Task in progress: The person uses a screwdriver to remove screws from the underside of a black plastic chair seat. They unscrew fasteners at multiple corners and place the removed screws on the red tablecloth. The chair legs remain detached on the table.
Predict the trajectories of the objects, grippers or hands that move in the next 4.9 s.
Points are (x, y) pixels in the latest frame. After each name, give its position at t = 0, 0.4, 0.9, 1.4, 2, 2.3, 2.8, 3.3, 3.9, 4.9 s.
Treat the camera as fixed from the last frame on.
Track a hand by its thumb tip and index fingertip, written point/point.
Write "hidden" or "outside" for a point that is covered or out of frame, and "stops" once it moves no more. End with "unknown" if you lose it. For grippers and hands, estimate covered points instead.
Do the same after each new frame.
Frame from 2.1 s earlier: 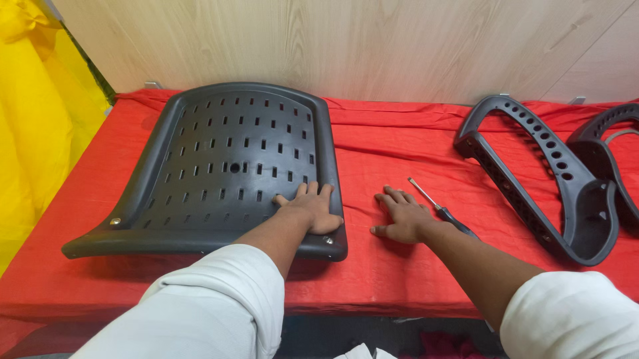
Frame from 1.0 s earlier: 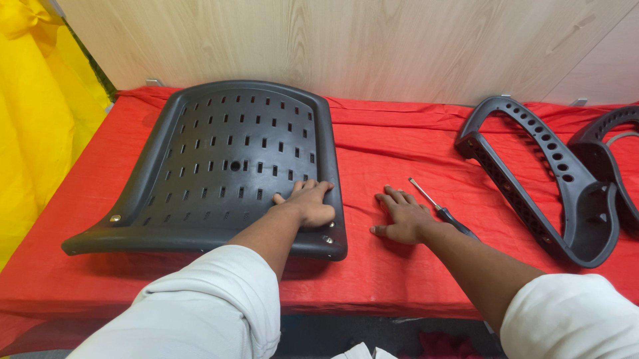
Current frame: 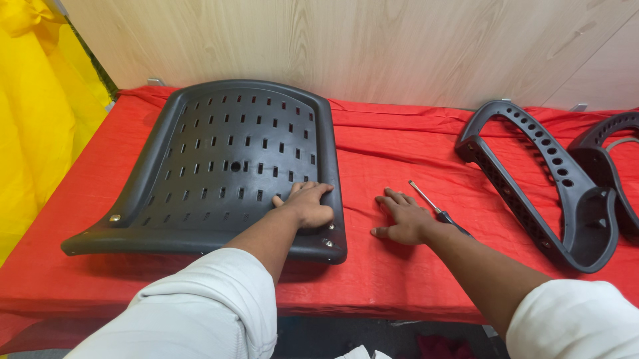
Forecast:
left hand: (326, 225)/(332, 186) (325, 225)/(330, 186) (326, 226)/(332, 187) (329, 228)/(328, 189) (330, 225)/(313, 213) (328, 224)/(314, 226) (328, 237)/(318, 223) (328, 234)/(322, 209) (315, 228)/(319, 195) (260, 170)/(264, 158)
right hand: (374, 234)/(379, 198) (382, 231)/(381, 203) (383, 232)/(381, 202) (383, 235)/(381, 201) (384, 235)/(382, 201) (385, 235)/(382, 201) (385, 235)/(382, 202) (387, 229)/(385, 198) (339, 226)/(353, 202) (340, 216)/(350, 206)

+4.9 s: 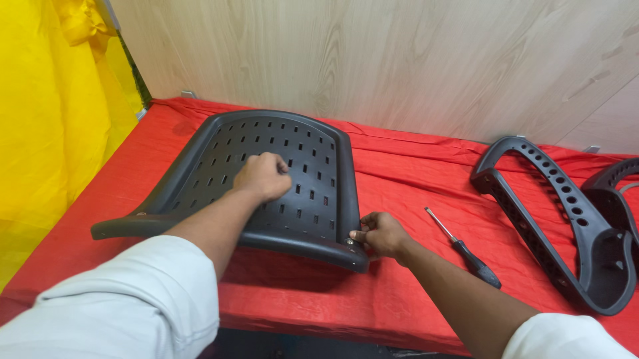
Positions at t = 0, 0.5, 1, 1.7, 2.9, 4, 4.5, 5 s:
black plastic chair seat: (262, 182) (259, 184) (263, 184) (287, 181) stops
black-handled screwdriver: (461, 247) (461, 247) (461, 247) (461, 247) (461, 247) (457, 229) (440, 184) (416, 169)
left hand: (282, 182)/(285, 171) (160, 200)/(146, 194) (178, 216)/(171, 220) (210, 230)/(209, 242) (323, 187)/(311, 172) (402, 220)/(396, 228) (403, 244)/(381, 213) (401, 243)/(384, 216)
right hand: (353, 233)/(362, 224) (346, 230)/(354, 245) (344, 235)/(353, 245) (376, 215)/(387, 216) (433, 215)/(432, 213) (468, 254)/(473, 240) (446, 200)/(461, 188) (422, 171)/(438, 158)

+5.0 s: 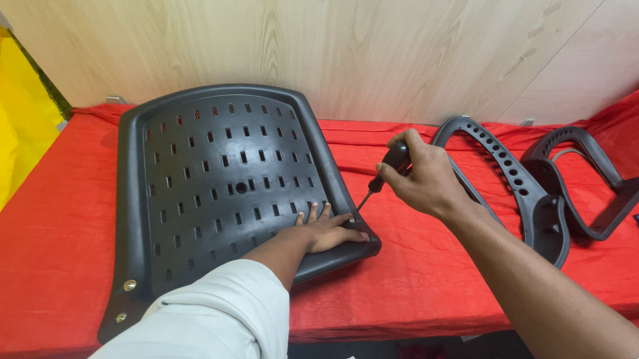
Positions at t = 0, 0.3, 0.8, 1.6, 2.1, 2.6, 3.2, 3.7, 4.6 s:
black-handled screwdriver: (379, 179) (369, 188) (363, 185) (360, 185) (358, 189) (353, 191) (358, 190) stops
right hand: (381, 166)/(395, 152) (373, 174)/(386, 157) (367, 176)/(377, 156) (369, 169)/(368, 147) (375, 161)/(364, 136) (372, 176)/(367, 174) (385, 186)/(360, 181) (366, 178)/(366, 169) (382, 191)/(362, 189)

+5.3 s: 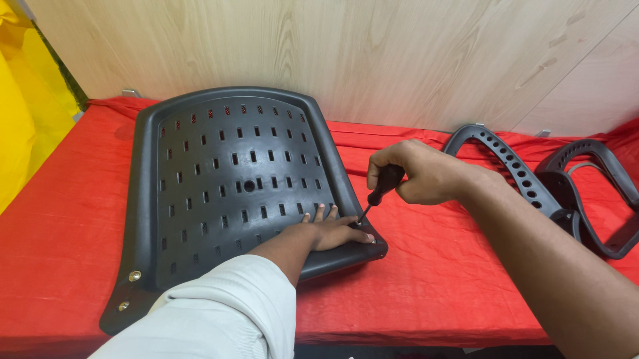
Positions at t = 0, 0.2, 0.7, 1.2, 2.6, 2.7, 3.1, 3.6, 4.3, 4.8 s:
right hand: (402, 189)/(370, 191) (392, 182)/(383, 174) (390, 192)/(382, 184) (407, 193)/(382, 190) (385, 191)/(383, 182) (397, 200)/(374, 190) (394, 196)/(374, 191) (391, 193)/(393, 176) (401, 191)/(376, 187) (392, 185)/(391, 182)

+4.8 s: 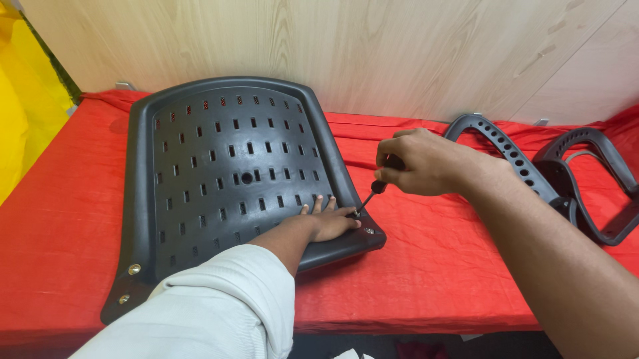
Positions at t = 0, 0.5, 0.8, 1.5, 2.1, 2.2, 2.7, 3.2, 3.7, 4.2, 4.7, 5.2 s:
right hand: (389, 175)/(389, 173) (392, 183)/(378, 176) (393, 179)/(394, 173) (393, 185)/(389, 170) (399, 183)/(375, 181) (381, 179)/(386, 173) (386, 184)/(385, 177) (400, 188)/(378, 181) (382, 184)/(389, 170) (392, 181)/(387, 174) (406, 184)/(385, 176) (392, 173)/(391, 168)

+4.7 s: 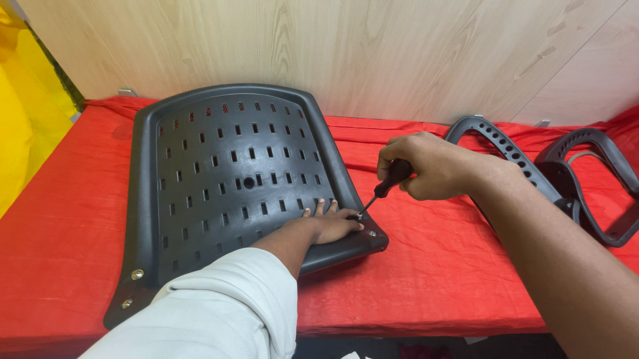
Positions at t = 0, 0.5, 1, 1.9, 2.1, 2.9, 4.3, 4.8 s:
right hand: (407, 186)/(386, 178) (393, 175)/(392, 171) (403, 187)/(381, 180) (389, 179)/(390, 167) (405, 185)/(386, 180) (389, 184)/(385, 167) (386, 184)/(377, 173) (389, 178)/(386, 173)

